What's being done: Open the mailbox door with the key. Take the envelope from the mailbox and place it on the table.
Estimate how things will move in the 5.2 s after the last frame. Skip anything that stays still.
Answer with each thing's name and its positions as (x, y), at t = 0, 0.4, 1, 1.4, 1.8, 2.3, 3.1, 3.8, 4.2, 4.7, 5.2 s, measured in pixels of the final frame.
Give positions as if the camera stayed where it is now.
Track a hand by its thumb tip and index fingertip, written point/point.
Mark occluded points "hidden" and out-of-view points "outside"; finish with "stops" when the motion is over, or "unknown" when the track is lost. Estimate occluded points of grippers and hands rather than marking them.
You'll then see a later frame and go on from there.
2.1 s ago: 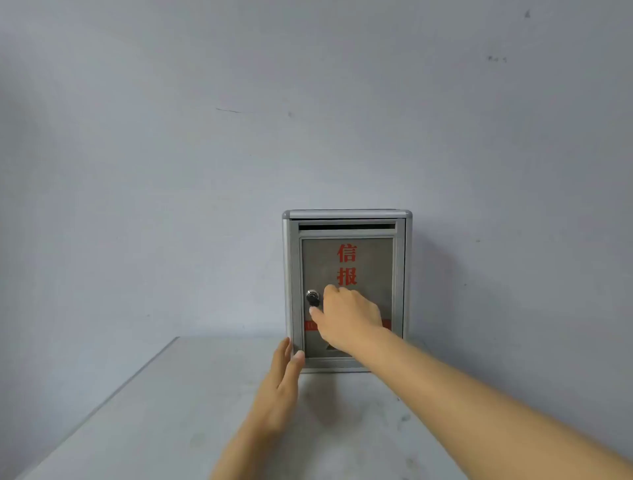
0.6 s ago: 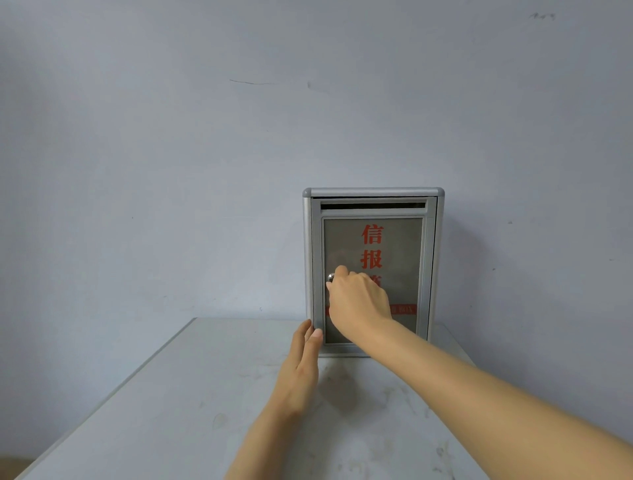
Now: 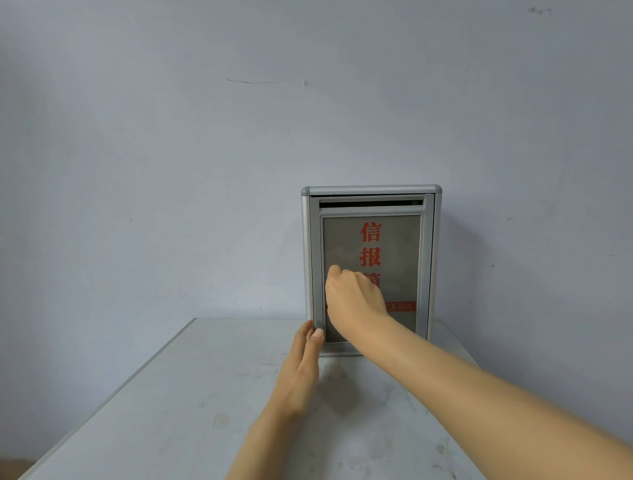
mailbox door with red lettering: (372, 272) (372, 272) (372, 272) (372, 272) (370, 270) (370, 271) (372, 281) (402, 299) (439, 307) (472, 305) (479, 292)
black-headed key: (333, 277) (333, 275) (334, 278) (334, 278) (332, 277) (333, 279) (344, 294) (536, 314) stops
left hand: (318, 328)/(313, 313) (319, 328)/(314, 313) (320, 328)/(314, 314) (322, 330)/(313, 314) (321, 330)/(313, 314) (320, 330)/(320, 312) (299, 323)/(325, 323) (306, 331)/(341, 359) (312, 339)/(340, 364) (313, 340)/(339, 364) (318, 344)/(341, 361)
right hand: (340, 292)/(335, 278) (332, 274)/(339, 275) (330, 273)/(341, 281) (326, 271)/(341, 278) (334, 278)/(325, 268) (326, 276)/(337, 277) (320, 307)/(350, 326) (361, 343)/(402, 369) (426, 364)/(451, 378) (496, 357)/(523, 375) (479, 382)/(502, 379)

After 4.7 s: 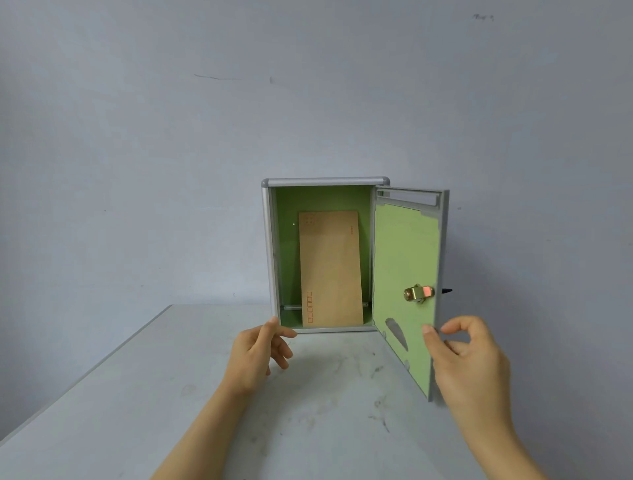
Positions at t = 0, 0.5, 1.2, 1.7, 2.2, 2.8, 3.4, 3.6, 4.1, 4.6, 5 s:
brown paper envelope: (331, 268) (331, 268) (331, 268) (331, 262) (330, 261) (326, 255) (332, 259) (335, 272) (331, 293) (314, 341) (300, 356)
left hand: (272, 317)/(296, 338) (277, 321)/(297, 335) (301, 318)/(303, 303) (312, 311)/(298, 295) (313, 308)/(295, 296) (314, 302)/(313, 299) (309, 315)/(319, 310) (305, 328)/(312, 309) (293, 334)/(284, 307) (253, 355)/(262, 329) (227, 369)/(242, 341)
right hand: (422, 324)/(439, 337) (405, 345)/(418, 339) (346, 307)/(354, 288) (347, 309)/(359, 294) (335, 305)/(358, 284) (336, 297)/(355, 270) (356, 306)/(360, 280) (363, 315)/(361, 287) (364, 315)/(360, 290) (364, 325)/(367, 305) (365, 335)/(368, 317)

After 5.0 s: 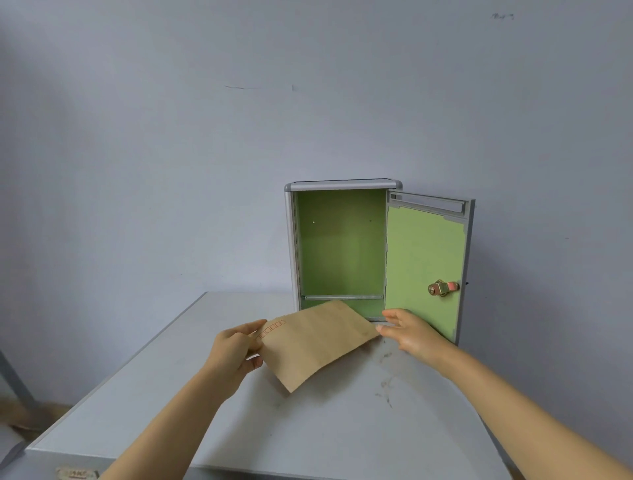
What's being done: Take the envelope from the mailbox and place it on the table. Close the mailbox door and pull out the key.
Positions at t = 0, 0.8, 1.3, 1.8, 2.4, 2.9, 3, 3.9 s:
mailbox door with red lettering: (427, 272) (427, 272) (427, 272) (427, 272) (427, 272) (416, 275) (409, 276) (360, 271)
brown paper envelope: (316, 340) (331, 355) (339, 362) (344, 364) stops
left hand: (255, 349)/(268, 326) (266, 337)/(282, 311) (277, 347)/(295, 326) (300, 344)/(309, 336) (346, 344)/(347, 330) (348, 348)/(350, 334) (349, 351)/(352, 340) (326, 355)/(313, 364)
right hand: (375, 325)/(380, 309) (387, 345)/(385, 333) (393, 360)/(395, 357) (389, 342)/(382, 329) (434, 337)/(439, 319) (422, 345)/(439, 322) (412, 344)/(427, 324) (352, 345)/(357, 323)

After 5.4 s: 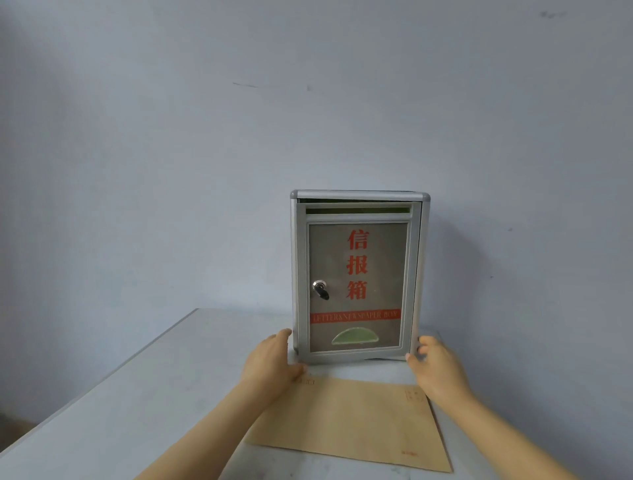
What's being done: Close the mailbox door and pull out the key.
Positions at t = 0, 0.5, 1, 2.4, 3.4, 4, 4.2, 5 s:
black-headed key: (322, 292) (322, 292) (322, 292) (318, 282) (317, 296) (256, 365) (243, 381) (238, 391)
left hand: (304, 360)/(289, 324) (303, 349)/(292, 332) (302, 346)/(291, 337) (323, 272)/(324, 301) (315, 287)/(323, 304) (253, 358)/(261, 378) (239, 375)/(209, 392) (237, 385)/(220, 395)
right hand: (408, 352)/(415, 351) (409, 357)/(406, 351) (404, 357)/(406, 343) (403, 357)/(404, 344) (402, 357)/(403, 345) (407, 359)/(407, 347) (406, 358)/(406, 346) (411, 356)/(419, 335)

